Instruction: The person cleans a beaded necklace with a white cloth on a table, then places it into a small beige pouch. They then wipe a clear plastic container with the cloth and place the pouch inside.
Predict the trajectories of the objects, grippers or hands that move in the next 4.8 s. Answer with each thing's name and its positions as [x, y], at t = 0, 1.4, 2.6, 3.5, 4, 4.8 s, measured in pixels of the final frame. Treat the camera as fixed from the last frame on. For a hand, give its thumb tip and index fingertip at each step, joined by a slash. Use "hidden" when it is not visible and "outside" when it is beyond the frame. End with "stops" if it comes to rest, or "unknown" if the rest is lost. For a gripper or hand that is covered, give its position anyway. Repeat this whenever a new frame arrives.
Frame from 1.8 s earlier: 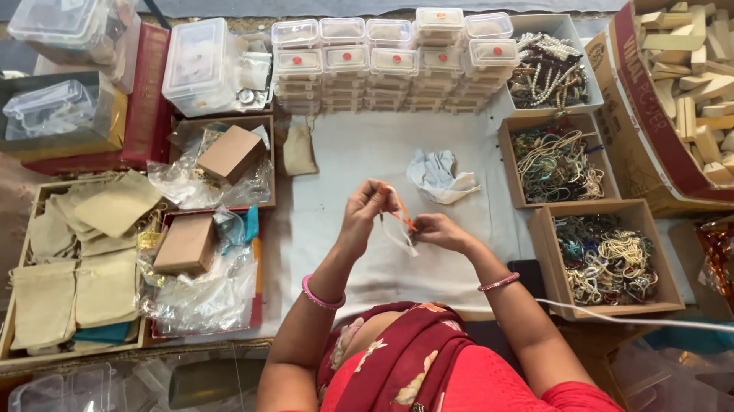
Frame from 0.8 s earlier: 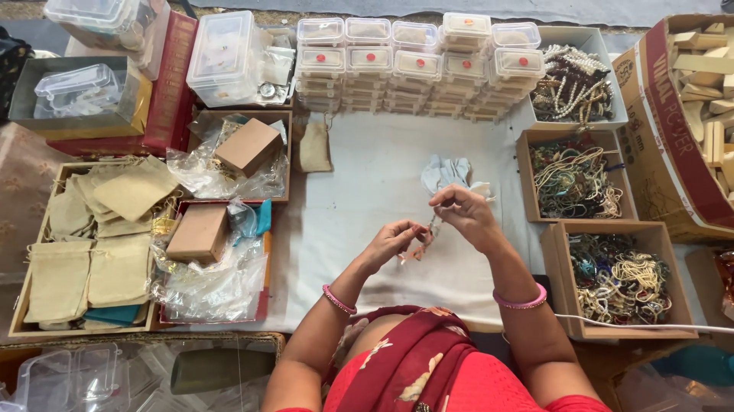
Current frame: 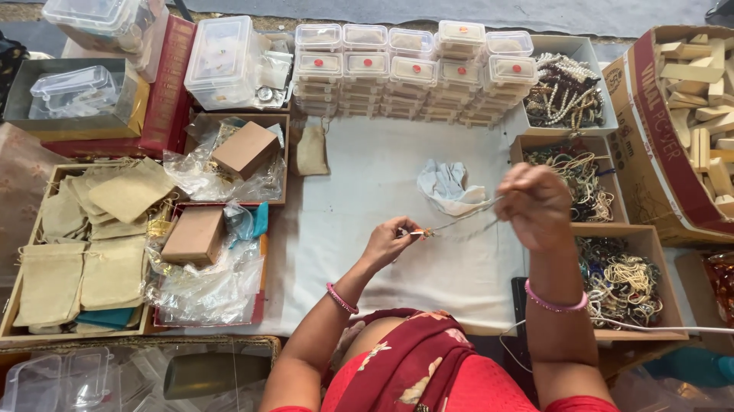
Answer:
dark beaded necklace: [422, 233] [416, 229] [361, 213] [376, 195] [361, 203] [419, 212]
orange beaded necklace: [428, 232] [400, 217] [513, 201] hidden hidden hidden
white beaded necklace: [470, 215] [387, 245] [387, 245] [387, 245] [390, 236] hidden
left hand: [419, 236]/[418, 234] [377, 202]/[371, 187] [323, 205]/[331, 208] [390, 191]/[389, 180] [339, 225]/[338, 218] [416, 206]/[417, 197]
right hand: [502, 195]/[506, 188] [431, 224]/[433, 221] [568, 182]/[567, 181] [429, 229]/[429, 219] [422, 246]/[417, 246] [455, 198]/[468, 168]

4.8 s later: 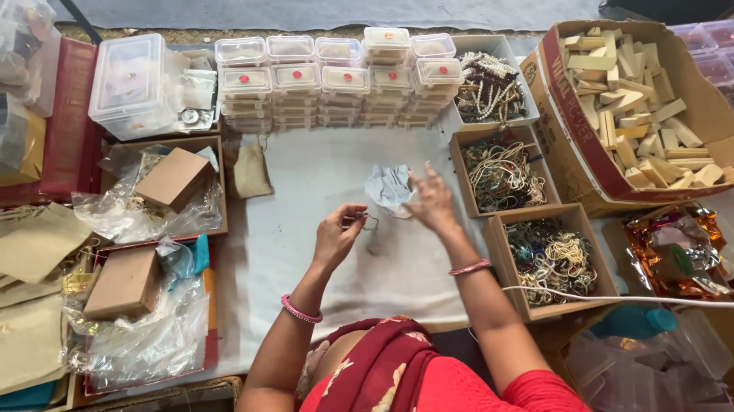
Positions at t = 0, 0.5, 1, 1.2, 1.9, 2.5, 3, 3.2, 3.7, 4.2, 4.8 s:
dark beaded necklace: [369, 224] [299, 237] [351, 241] [348, 242] [341, 236] [396, 226] [414, 224] [367, 230] [350, 236] stops
white cloth: [391, 189] [319, 230] [391, 214] [376, 217] [357, 205] [383, 222] [386, 225] [395, 222] [337, 241] [414, 207] [396, 203]
left hand: [365, 218]/[365, 208] [311, 241]/[306, 232] [310, 240]/[310, 240] [315, 245]/[314, 240] [320, 244]/[308, 237] [346, 244]/[338, 232] [376, 239]/[372, 234] [333, 227]/[338, 226] [317, 237]/[315, 232] stops
right hand: [405, 202]/[414, 172] [331, 243]/[343, 237] [402, 232]/[408, 227] [388, 235]/[389, 226] [380, 221]/[366, 210] [401, 238]/[387, 225] [405, 245]/[390, 230] [409, 241]/[398, 224] [360, 245]/[346, 235] [408, 227]/[415, 209] [398, 232]/[396, 229]

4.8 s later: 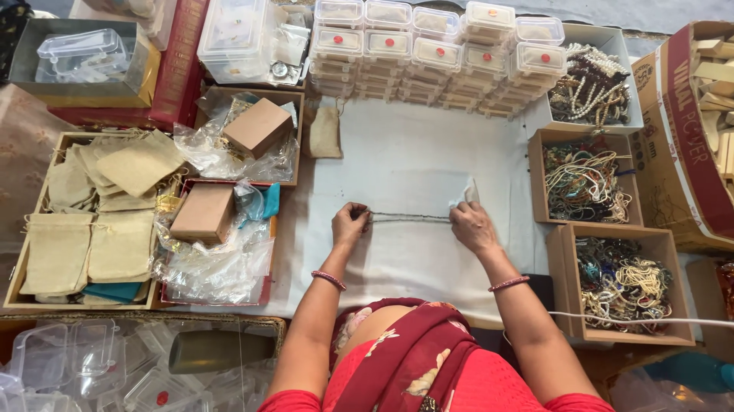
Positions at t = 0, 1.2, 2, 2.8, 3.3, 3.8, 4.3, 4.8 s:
dark beaded necklace: [409, 217] [411, 214] [392, 210] [425, 207] [409, 210] [412, 208] [417, 208] [411, 208]
white cloth: [463, 192] [462, 194] [417, 188] [401, 188] [464, 193] [401, 193] [408, 192] [466, 191]
right hand: [455, 223]/[453, 220] [463, 221]/[451, 210] [427, 209]/[412, 194] [404, 213]/[391, 197] [463, 219]/[454, 198] [410, 221]/[397, 208] [403, 221]/[392, 212] [455, 214]/[449, 198]

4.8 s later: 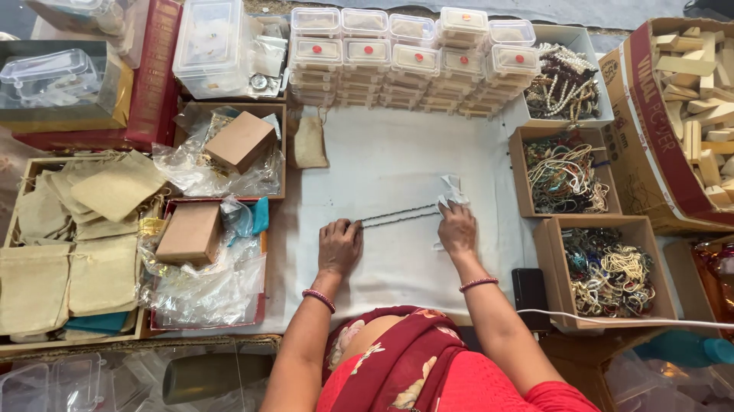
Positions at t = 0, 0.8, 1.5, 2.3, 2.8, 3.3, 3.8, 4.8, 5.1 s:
dark beaded necklace: [400, 215] [401, 217] [400, 217] [402, 221] [404, 227] [399, 216] [417, 209] [376, 215] [391, 211]
white cloth: [453, 195] [460, 196] [495, 198] [478, 206] [478, 206] [482, 204] [376, 210] [395, 198] [432, 188]
right hand: [443, 218]/[436, 203] [454, 212]/[448, 198] [476, 224]/[475, 204] [455, 224]/[443, 218] [444, 231]/[444, 226] [464, 220]/[478, 202] [374, 232]/[361, 215] [394, 227]/[392, 205] [441, 208]/[435, 192]

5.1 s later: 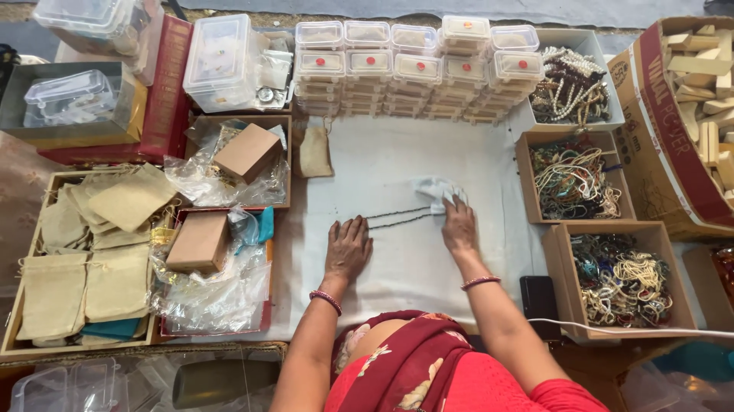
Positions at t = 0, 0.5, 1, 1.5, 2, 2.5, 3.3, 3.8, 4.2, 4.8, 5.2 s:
dark beaded necklace: [400, 216] [389, 218] [417, 212] [396, 216] [384, 219] [420, 212] [395, 218] [400, 218] [417, 217] [387, 223] [387, 221]
white cloth: [440, 193] [413, 198] [379, 210] [434, 188] [398, 201] [399, 202] [415, 193] [446, 193] [375, 211] [400, 198] [422, 201]
right hand: [451, 213]/[445, 197] [430, 231]/[414, 208] [374, 241]/[373, 217] [428, 212]/[434, 198] [390, 234]/[395, 206] [389, 228]/[393, 205] [404, 213]/[412, 194] [435, 219]/[440, 201] [367, 246]/[369, 216] [416, 223]/[396, 203] [439, 228]/[422, 209]

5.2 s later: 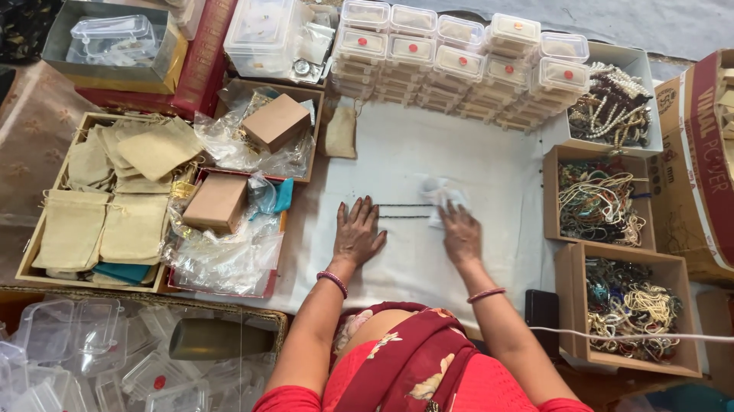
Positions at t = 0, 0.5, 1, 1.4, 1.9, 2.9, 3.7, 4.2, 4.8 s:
dark beaded necklace: [405, 211] [396, 212] [415, 214] [402, 214] [422, 214] [417, 221] [408, 221] [421, 222] [448, 222]
white cloth: [443, 197] [421, 193] [458, 181] [417, 195] [514, 202] [510, 196] [447, 197] [393, 210] [413, 211]
left hand: [384, 233]/[374, 205] [383, 232]/[379, 218] [381, 228]/[376, 221] [379, 229]/[377, 223] [378, 229]/[380, 220] [376, 222]/[374, 215] [372, 224]/[368, 214] [371, 226]/[365, 217] [405, 232]/[404, 223]
right hand: [454, 226]/[440, 204] [434, 220]/[416, 198] [463, 210]/[454, 188] [409, 232]/[416, 204] [471, 209]/[474, 196] [486, 217]/[504, 197] [450, 227]/[446, 211] [409, 234]/[394, 217] [427, 234]/[412, 217]

